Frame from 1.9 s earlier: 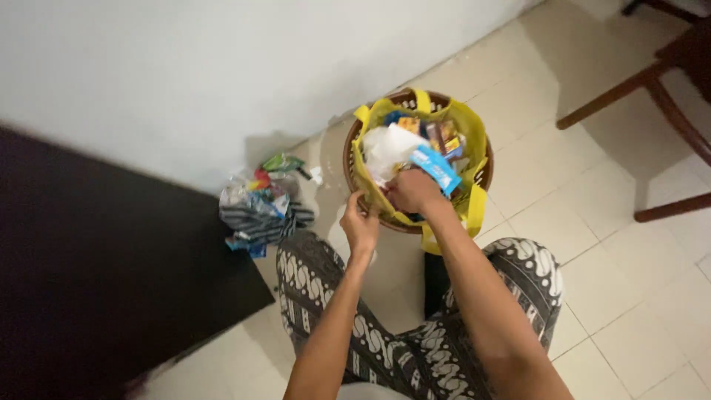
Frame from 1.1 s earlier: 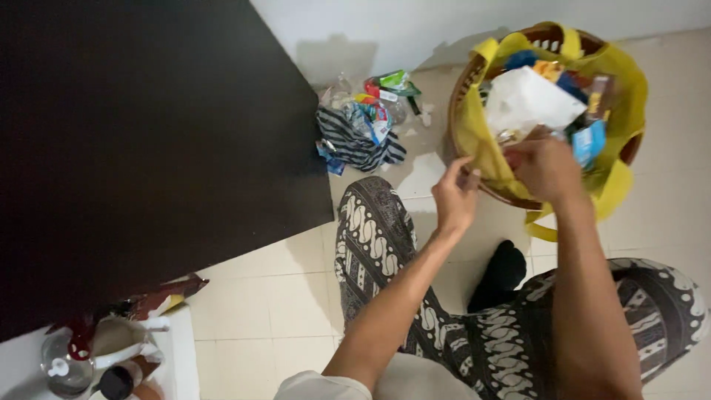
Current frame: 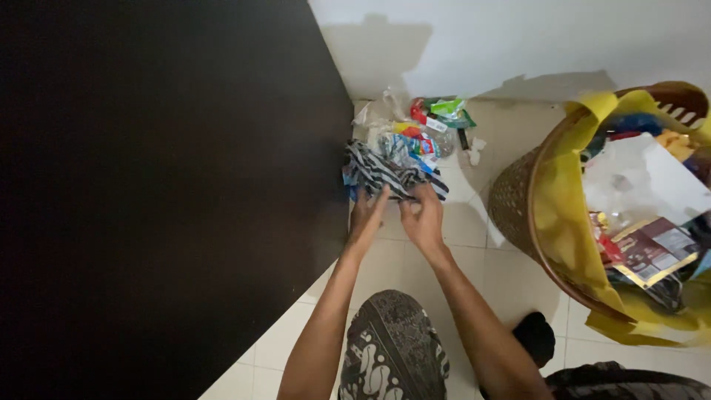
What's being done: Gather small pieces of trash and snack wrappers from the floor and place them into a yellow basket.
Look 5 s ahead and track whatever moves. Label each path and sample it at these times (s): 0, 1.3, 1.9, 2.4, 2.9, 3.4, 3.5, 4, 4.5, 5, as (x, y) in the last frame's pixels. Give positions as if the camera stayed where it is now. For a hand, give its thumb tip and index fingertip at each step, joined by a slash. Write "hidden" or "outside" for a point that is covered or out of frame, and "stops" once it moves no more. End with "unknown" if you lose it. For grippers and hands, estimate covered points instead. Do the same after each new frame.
black-and-white striped plastic bag: (387, 176) (664, 183) (704, 213) stops
blue-and-white printed wrapper: (413, 150) (413, 150) (413, 150) (394, 191) (430, 205) (616, 278) outside outside (638, 259) outside
left hand: (390, 189)/(367, 176) (608, 249)/(598, 240) (453, 229)/(441, 214) (395, 219)/(387, 193) (399, 220)/(401, 204) (554, 282)/(540, 258) (632, 301)/(610, 271) (697, 309)/(668, 267) (651, 309)/(645, 262) (630, 274)/(560, 215)
right hand: (405, 204)/(409, 195) (620, 211)/(629, 192) (501, 249)/(499, 229) (408, 217)/(406, 183) (449, 223)/(463, 196) (643, 347)/outside outside (696, 304)/outside (647, 286)/(673, 259) (700, 289)/outside

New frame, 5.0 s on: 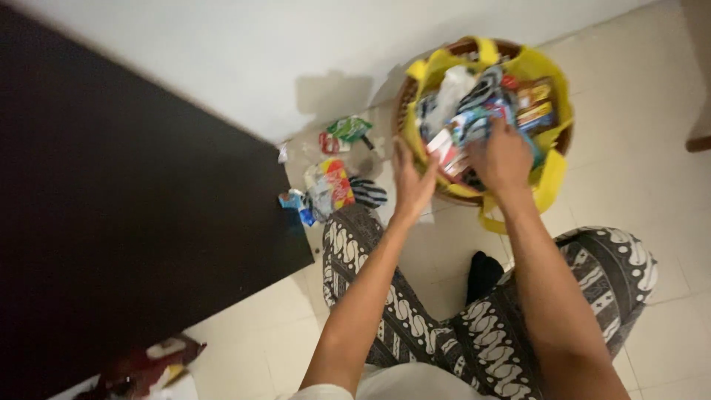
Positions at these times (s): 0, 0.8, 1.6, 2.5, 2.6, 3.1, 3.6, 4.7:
blue-and-white printed wrapper: (480, 122) (500, 115) stops
clear package with red-and-yellow label: (334, 184) (329, 177) (324, 197) (458, 111) (458, 116) (443, 130) (437, 109) (437, 109)
black-and-white striped plastic bag: (367, 192) (367, 192) (367, 192) (367, 192) (367, 192) (367, 192) (367, 192) (317, 180)
left hand: (437, 154)/(397, 140) (320, 186)/(316, 181) (322, 217)/(318, 202) (424, 124)/(421, 83) (437, 121)/(432, 87) (417, 129)/(427, 108) (403, 138)/(402, 117) (318, 199)/(321, 192)
right hand: (473, 146)/(493, 118) (367, 183)/(358, 174) (326, 205)/(331, 204) (482, 133)/(475, 110) (464, 141)/(470, 114) (441, 143)/(443, 121) (440, 112)/(445, 89) (325, 202)/(317, 187)

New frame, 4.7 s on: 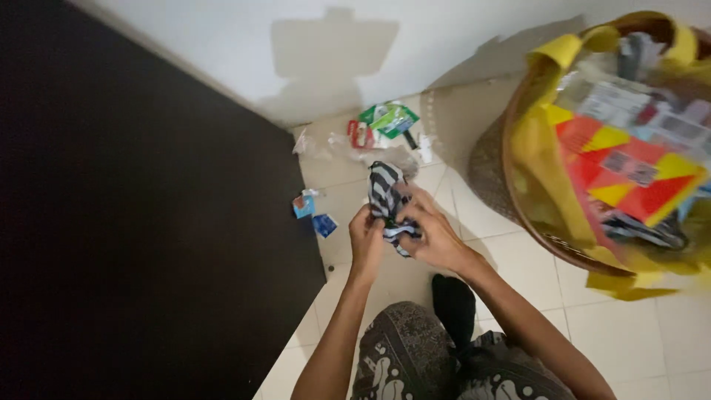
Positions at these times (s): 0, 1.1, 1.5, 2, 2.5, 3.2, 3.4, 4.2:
black-and-white striped plastic bag: (390, 202) (604, 131) (659, 144) stops
small dark blue sachet: (324, 226) (324, 226) (324, 226) (324, 226) (350, 237) (423, 201) (623, 162) (651, 136)
left hand: (382, 221)/(386, 210) (613, 176)/(611, 147) (528, 209)/(521, 183) (366, 254)/(332, 238) (367, 253)/(341, 237) (400, 226)/(394, 202) (524, 212)/(522, 185) (434, 181)/(432, 174)
right hand: (403, 237)/(396, 217) (588, 170)/(582, 154) outside (360, 237)/(347, 210) (363, 250)/(349, 231) (447, 223)/(447, 217) (661, 213)/(679, 216) (471, 223)/(472, 222)

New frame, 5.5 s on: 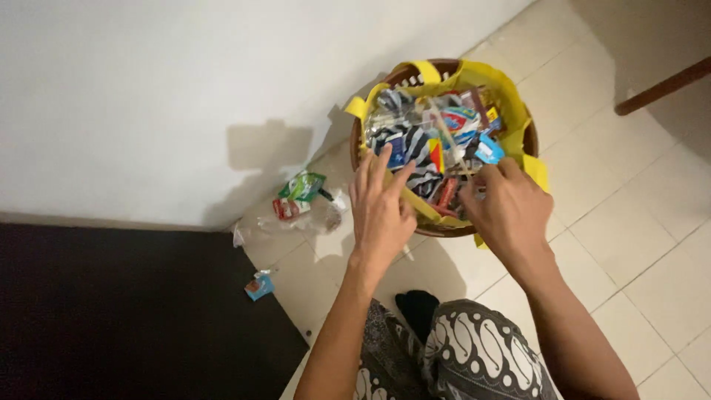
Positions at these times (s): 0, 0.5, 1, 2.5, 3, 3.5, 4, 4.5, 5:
light blue snack wrapper: (259, 287) (259, 287) (259, 287) (249, 301) (404, 136) (409, 141) stops
clear plastic wrapper: (253, 230) (253, 230) (253, 230) (253, 230) (253, 230) (253, 230) (253, 230) (253, 230) (256, 266)
left hand: (402, 196)/(408, 161) (394, 194)/(397, 183) (366, 217)/(367, 199) (265, 315)/(255, 307) (380, 214)/(359, 183) (396, 166)/(360, 147) (346, 222)/(329, 207) (261, 272)/(260, 275) (251, 278)/(240, 277)
right hand: (466, 186)/(478, 183) (438, 166)/(430, 149) (443, 167)/(438, 150) (237, 315)/(238, 306) (422, 181)/(446, 161) (427, 158)/(428, 139) (359, 182)/(354, 168) (295, 254)/(294, 246) (256, 286)/(244, 262)

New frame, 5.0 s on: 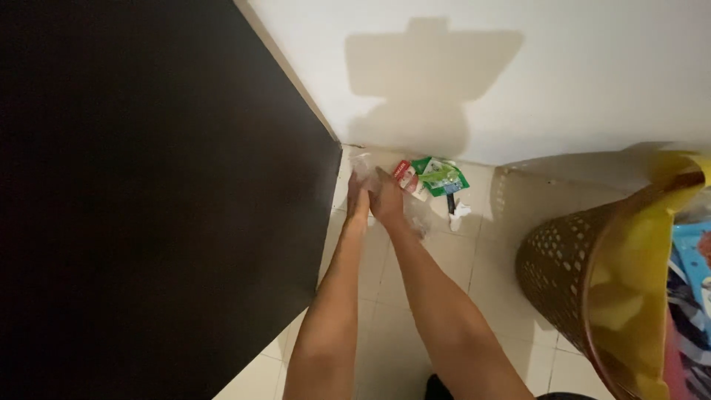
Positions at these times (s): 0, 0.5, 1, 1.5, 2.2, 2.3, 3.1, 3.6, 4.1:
clear plastic wrapper: (364, 170) (393, 181) outside outside outside outside outside hidden hidden
light green and white wrapper: (441, 174) (441, 174) (441, 174) (441, 174) (441, 174) (441, 174) (404, 169) (652, 260) outside
left hand: (366, 179)/(352, 167) (406, 191)/(376, 189) outside/(659, 233) (656, 279)/(655, 247) (368, 148)/(371, 161) (355, 154)/(357, 169) (386, 160)/(383, 159) (663, 266)/(672, 237) outside
right hand: (365, 191)/(376, 162) (400, 210)/(415, 197) outside outside (430, 190)/(429, 173) (401, 178)/(402, 164) (412, 183)/(412, 174) (704, 303)/(710, 306) outside

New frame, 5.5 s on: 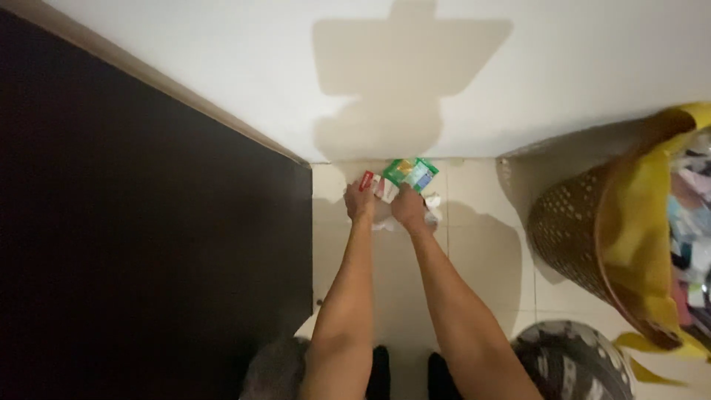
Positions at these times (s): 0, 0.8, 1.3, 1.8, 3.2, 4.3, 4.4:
red-and-white cigarette pack: (378, 186) (425, 184) outside (655, 222) outside stops
dark green sachet: (411, 173) (411, 173) (411, 173) (411, 173) (432, 201) (686, 232) (701, 228)
left hand: (372, 181)/(364, 182) (423, 181)/(418, 171) (694, 267)/(686, 221) (640, 254)/(646, 209) (420, 198)/(413, 187) (701, 287)/outside outside
right hand: (400, 195)/(398, 189) (449, 209)/(474, 185) outside (632, 259)/(669, 241) (451, 206)/(451, 203) (693, 262)/outside (707, 274)/outside

